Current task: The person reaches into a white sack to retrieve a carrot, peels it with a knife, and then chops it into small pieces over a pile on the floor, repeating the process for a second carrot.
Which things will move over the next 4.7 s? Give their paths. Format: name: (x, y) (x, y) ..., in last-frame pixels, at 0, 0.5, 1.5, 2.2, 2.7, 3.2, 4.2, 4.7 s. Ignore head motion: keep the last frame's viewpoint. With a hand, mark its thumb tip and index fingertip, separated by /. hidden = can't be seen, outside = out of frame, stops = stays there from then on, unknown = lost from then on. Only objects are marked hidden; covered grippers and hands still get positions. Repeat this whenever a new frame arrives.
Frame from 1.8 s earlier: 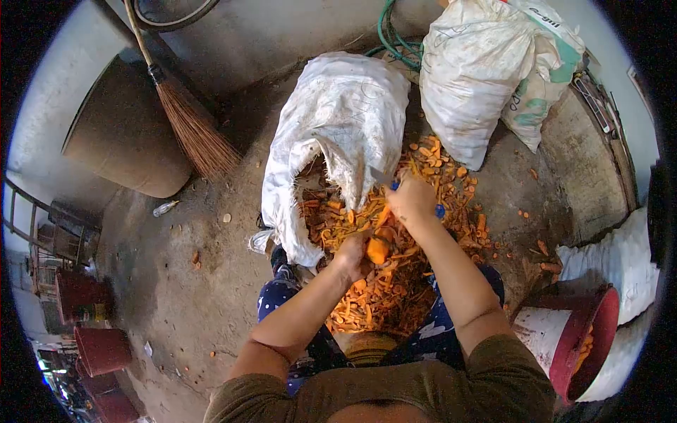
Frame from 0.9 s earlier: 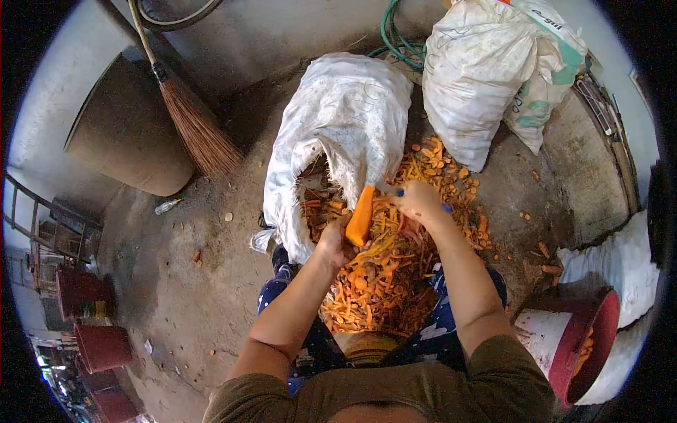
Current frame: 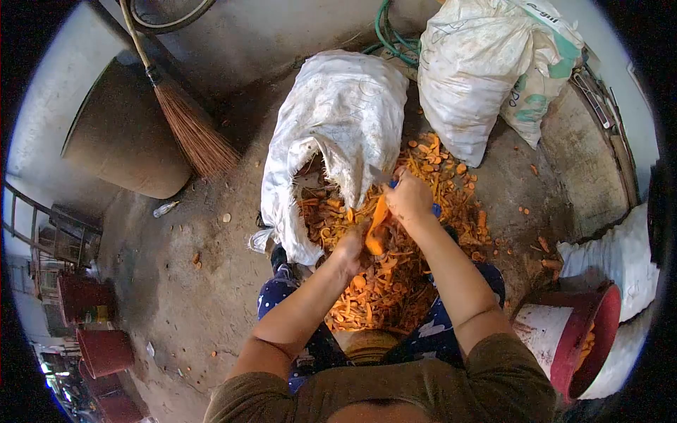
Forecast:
orange carrot: (378, 226) (367, 220) (373, 228) (363, 222) (377, 236) (370, 238) hidden hidden
blue-handled knife: (394, 184) (395, 176) (412, 165) (395, 176) (418, 169) (408, 246) (450, 214) (463, 203)
orange plastic peeler: (390, 214) (384, 210) hidden hidden hidden (418, 236) (454, 208) (465, 199)
left hand: (366, 221)/(380, 225) (361, 215)/(378, 216) (361, 219)/(375, 226) (354, 218)/(369, 221) (361, 226)/(376, 231) (357, 226)/(376, 232) (352, 267)/(345, 270) (323, 211)/(315, 206)
right hand: (386, 188)/(399, 180) (386, 176)/(397, 170) (403, 168)/(421, 165) (385, 179)/(401, 174) (409, 169)/(424, 171) (393, 209)/(383, 213) (599, 299)/(596, 294) (458, 178)/(454, 178)

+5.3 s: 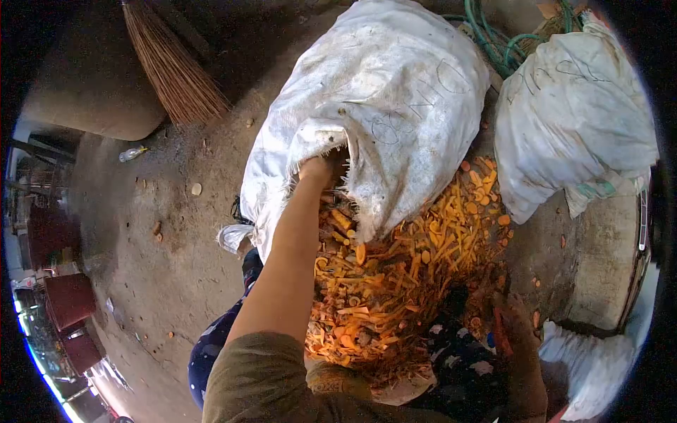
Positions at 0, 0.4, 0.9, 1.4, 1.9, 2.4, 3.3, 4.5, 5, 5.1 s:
orange carrot: hidden hidden hidden (333, 224) (454, 404) (354, 411) (373, 391) (369, 387) (357, 379) (358, 394)
blue-handled knife: (493, 328) (491, 327) (490, 327) (488, 326) outside (418, 411) (400, 377) (407, 374) (432, 356) (430, 358)
orange plastic peeler: (501, 333) (504, 325) (506, 334) (484, 365) outside outside hidden (410, 403) (426, 385) (422, 386)
left hand: (329, 169)/(318, 160) (327, 159)/(318, 154) (329, 164)/(320, 159) (345, 244)/(342, 244) (421, 398)/(426, 377) (360, 418)/(359, 406) (359, 401)/(362, 383) (363, 400)/(362, 382) (369, 392)/(369, 362) (363, 404)/(366, 369)
right hand: (504, 306)/(493, 291) (506, 291)/(497, 272) (515, 310)/(506, 289) (475, 329)/(471, 314) outside/(479, 405) outside/(415, 383) (395, 388)/(417, 378) (401, 374)/(419, 380) (419, 363)/(430, 363) (409, 376)/(425, 347)

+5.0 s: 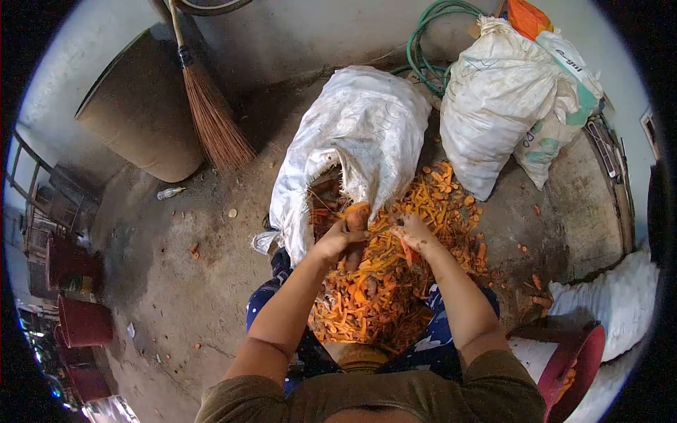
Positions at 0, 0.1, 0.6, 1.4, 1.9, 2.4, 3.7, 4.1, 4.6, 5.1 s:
orange carrot: (357, 233) (358, 235) (364, 248) (359, 244) (363, 250) (369, 228) (368, 225) (358, 216) (367, 230) (372, 231)
blue-handled knife: (400, 222) (398, 222) (396, 222) (405, 219) (411, 215) (396, 248) (397, 226) (412, 212) (413, 200) (407, 201)
orange plastic peeler: (408, 253) (405, 253) (409, 252) (415, 251) (413, 248) (410, 244) (415, 259) (418, 242) (410, 229) (406, 236)
left hand: (364, 236)/(361, 224) (360, 229)/(359, 220) (373, 259)/(373, 249) (366, 245)/(370, 243) (362, 251)/(370, 250) (368, 233)/(364, 208) (360, 235)/(359, 217) (362, 236)/(352, 211) (356, 217)/(372, 222) (363, 221)/(377, 226)
right hand: (393, 229)/(402, 231) (388, 232)/(395, 221) (398, 227)/(407, 228) (404, 228)/(416, 233) (405, 224)/(414, 231) (390, 213)/(383, 229) (390, 235)/(401, 228) (403, 219)/(413, 223) (403, 199)/(417, 194) (398, 204)/(411, 197)

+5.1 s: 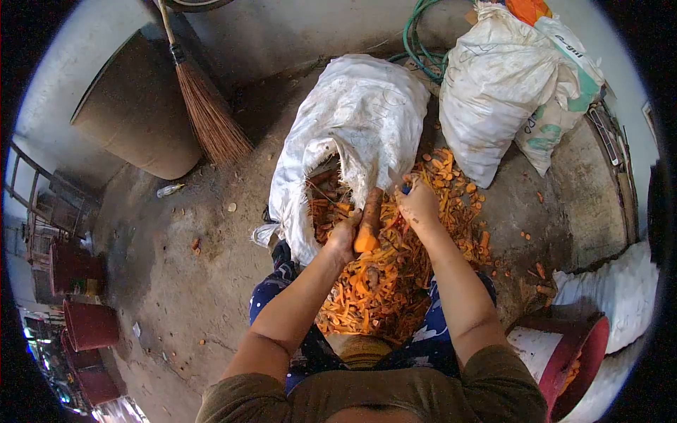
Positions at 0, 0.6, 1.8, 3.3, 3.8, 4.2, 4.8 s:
orange carrot: (369, 221) (366, 219) (383, 246) (379, 237) (382, 241) stops
blue-handled knife: (405, 189) (384, 220) (401, 196) (401, 200) (441, 183) (401, 202) (417, 190)
orange plastic peeler: (405, 225) hidden (389, 228) hidden hidden hidden hidden
left hand: (360, 210)/(374, 215) (357, 210)/(371, 215) (376, 226)/(388, 235) (370, 227)/(387, 230) (375, 228)/(393, 232) (376, 231)/(390, 233) (375, 233)/(387, 235)
right hand: (396, 192)/(409, 185) (382, 230)/(394, 219) (394, 200)/(415, 187) (396, 201)/(414, 185) (440, 180)/(456, 184) (396, 205)/(412, 192) (409, 189)/(430, 181)

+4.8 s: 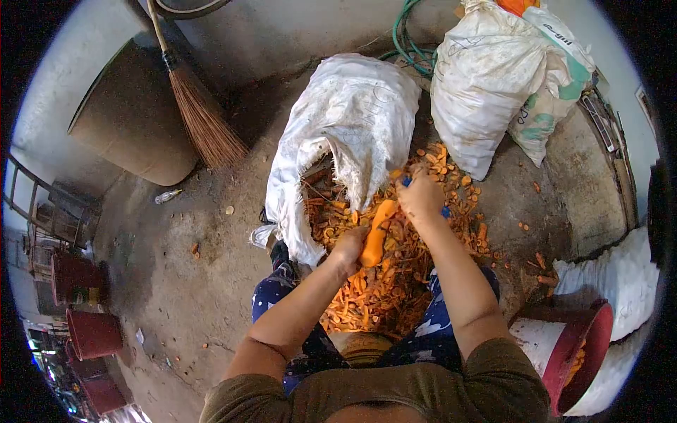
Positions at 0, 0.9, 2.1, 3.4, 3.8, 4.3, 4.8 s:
blue-handled knife: (406, 182) (392, 193) (449, 170) (389, 194) (444, 173) (388, 195) (426, 174)
left hand: (367, 225)/(379, 227) (364, 226)/(380, 228) (370, 235)/(383, 242) (368, 225)/(384, 228) (373, 235)/(387, 241) (360, 223)/(381, 224) (374, 234)/(389, 241)
right hand: (399, 181)/(419, 172) (387, 198)/(401, 186) (437, 170)/(450, 180) (382, 201)/(402, 186) (437, 169)/(453, 176) (380, 201)/(402, 188) (420, 175)/(438, 175)

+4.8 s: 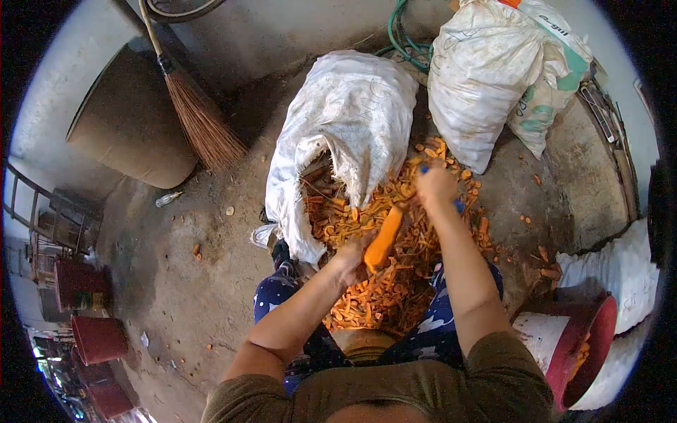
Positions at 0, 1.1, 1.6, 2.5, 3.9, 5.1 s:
orange carrot: (384, 237) (383, 237) (373, 227) (370, 225) (377, 238) (374, 228)
blue-handled knife: (424, 169) (438, 167) (398, 179) (390, 184) (423, 164) (389, 183)
left hand: (372, 231)/(387, 238) (371, 233)/(385, 240) (361, 220)/(374, 226) (358, 219)/(374, 222) (372, 232)/(372, 229) (362, 217)/(378, 222)
right hand: (418, 170)/(436, 170) (433, 169)/(454, 161) (391, 182)/(408, 177) (382, 186)/(399, 177) (417, 169)/(436, 162) (382, 187)/(400, 177)

